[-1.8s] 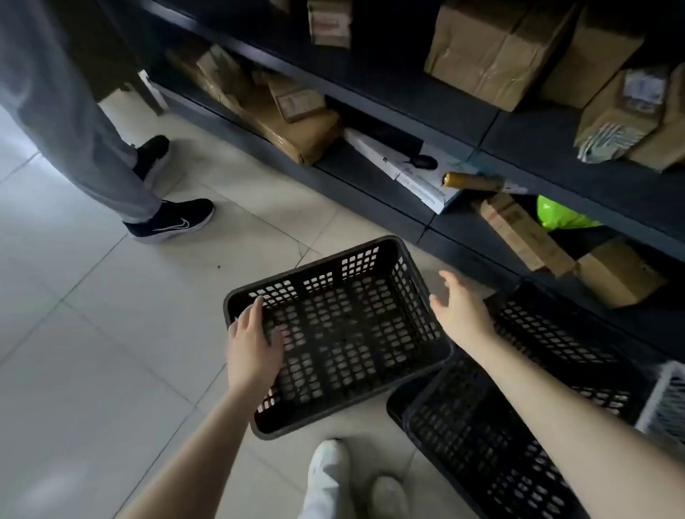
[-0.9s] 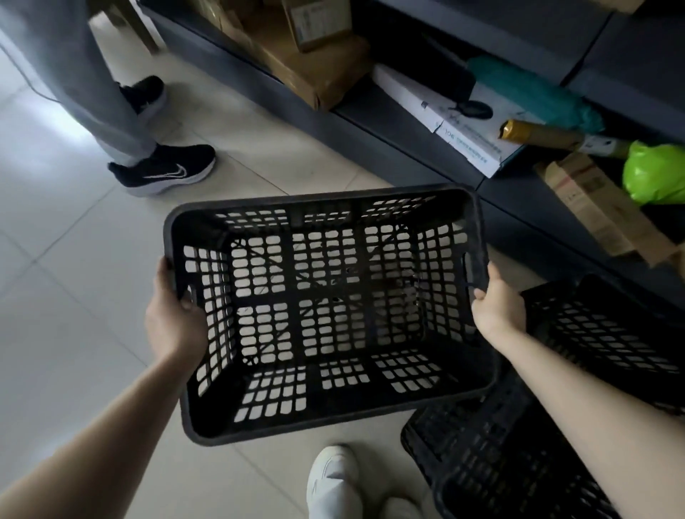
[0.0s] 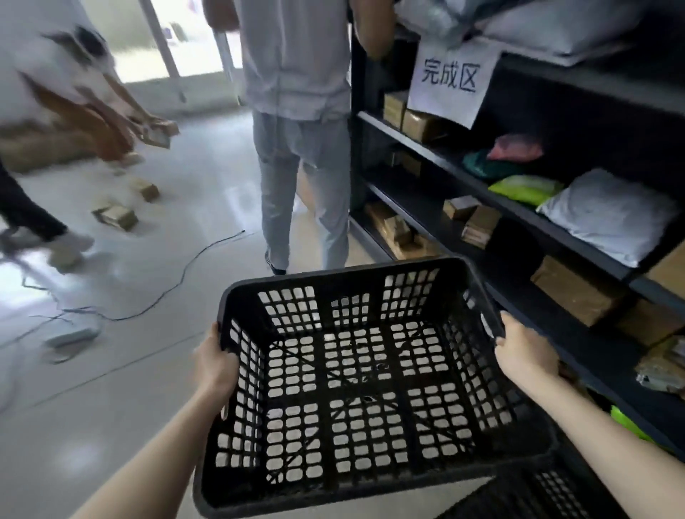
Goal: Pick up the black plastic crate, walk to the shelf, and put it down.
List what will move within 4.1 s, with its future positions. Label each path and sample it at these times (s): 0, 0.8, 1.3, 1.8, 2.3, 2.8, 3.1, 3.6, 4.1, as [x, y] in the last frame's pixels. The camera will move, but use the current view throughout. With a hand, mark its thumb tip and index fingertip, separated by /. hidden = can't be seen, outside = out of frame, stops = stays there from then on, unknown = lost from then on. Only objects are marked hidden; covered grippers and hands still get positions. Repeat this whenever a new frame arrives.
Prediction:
black plastic crate: [366, 385] outside hidden hidden outside outside outside outside outside
right hand: [506, 339]/[508, 306] outside outside outside outside outside outside outside outside

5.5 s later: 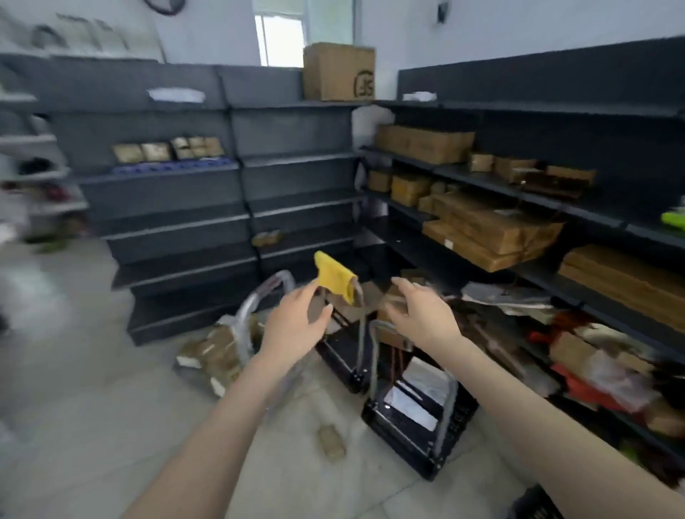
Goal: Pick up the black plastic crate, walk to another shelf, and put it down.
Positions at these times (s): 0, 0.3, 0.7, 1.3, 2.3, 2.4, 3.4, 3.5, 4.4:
left hand: [331, 301]/[318, 273] outside outside outside outside outside outside outside outside
right hand: [385, 301]/[393, 273] [81, 348]/[95, 311] outside outside outside outside outside outside outside

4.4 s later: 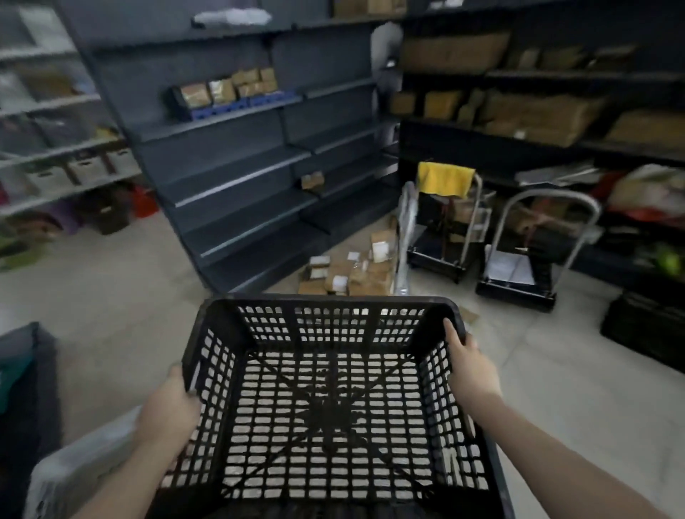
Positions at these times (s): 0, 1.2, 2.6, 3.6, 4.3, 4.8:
black plastic crate: [330, 412] outside outside outside outside outside
left hand: [191, 392]/[189, 374] [622, 175]/[625, 166] [672, 218]/[669, 213] [664, 237]/[661, 232] stops
right hand: [467, 371]/[450, 315] outside outside outside outside outside

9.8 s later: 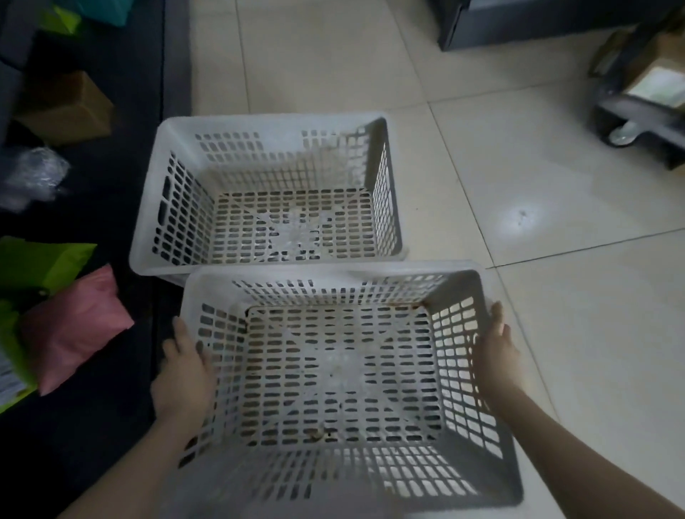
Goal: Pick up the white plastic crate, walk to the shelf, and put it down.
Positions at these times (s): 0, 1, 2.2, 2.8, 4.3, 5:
white plastic crate: [345, 385] [468, 440] hidden hidden hidden hidden
left hand: [204, 348]/[174, 319] outside unknown
right hand: [488, 340]/[502, 300] outside unknown

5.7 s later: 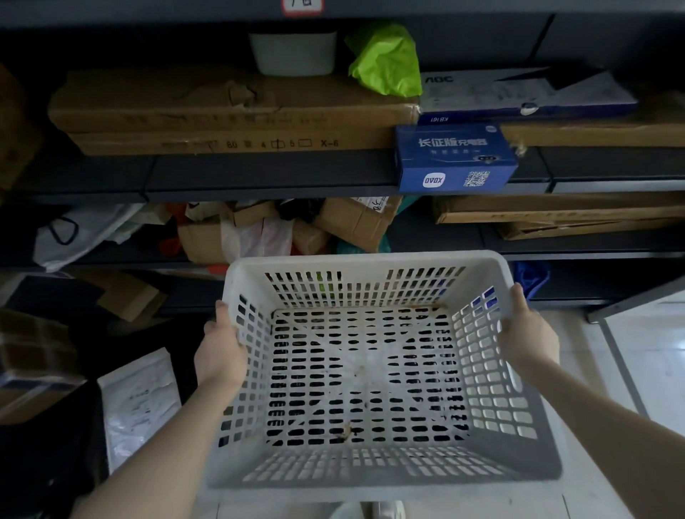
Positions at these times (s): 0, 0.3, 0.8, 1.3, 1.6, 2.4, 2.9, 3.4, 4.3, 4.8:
left hand: [230, 339]/[220, 302] [228, 348]/[215, 306] [244, 330]/[225, 294] [301, 209]/[275, 146] [166, 191]/[74, 64] unknown
right hand: [514, 328]/[518, 286] [514, 330]/[519, 291] [491, 320]/[502, 278] [494, 215]/[522, 157] [470, 161]/[494, 73] unknown

